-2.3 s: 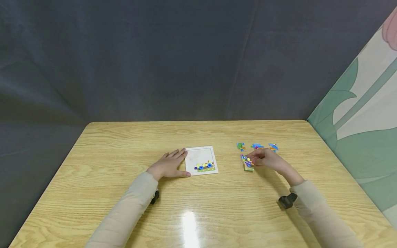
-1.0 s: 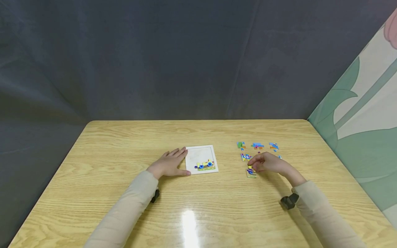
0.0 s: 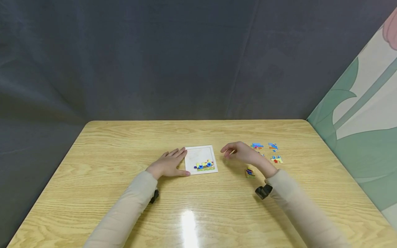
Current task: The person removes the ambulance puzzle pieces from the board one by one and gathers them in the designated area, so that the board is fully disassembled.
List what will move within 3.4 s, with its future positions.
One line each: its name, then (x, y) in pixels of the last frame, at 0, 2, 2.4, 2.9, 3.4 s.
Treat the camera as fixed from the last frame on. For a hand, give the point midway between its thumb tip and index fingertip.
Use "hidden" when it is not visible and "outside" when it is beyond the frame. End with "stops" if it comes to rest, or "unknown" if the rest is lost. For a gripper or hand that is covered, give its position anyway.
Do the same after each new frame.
right hand: (229, 155) (206, 167) stops

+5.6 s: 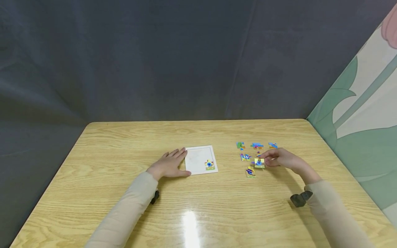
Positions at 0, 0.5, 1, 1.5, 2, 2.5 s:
edge puzzle piece with blue wheel and dark tab: (259, 163) (265, 167) (266, 170) stops
right hand: (267, 162) (274, 166) (275, 169) (274, 171) (276, 171) (275, 167)

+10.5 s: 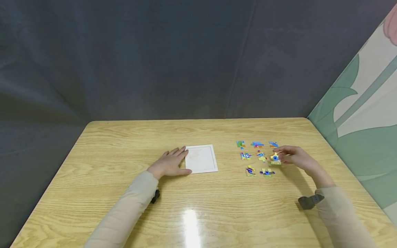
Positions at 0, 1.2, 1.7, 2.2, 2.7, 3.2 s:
corner puzzle piece with round blue wheel: (275, 158) (282, 168) stops
right hand: (282, 155) (287, 165) stops

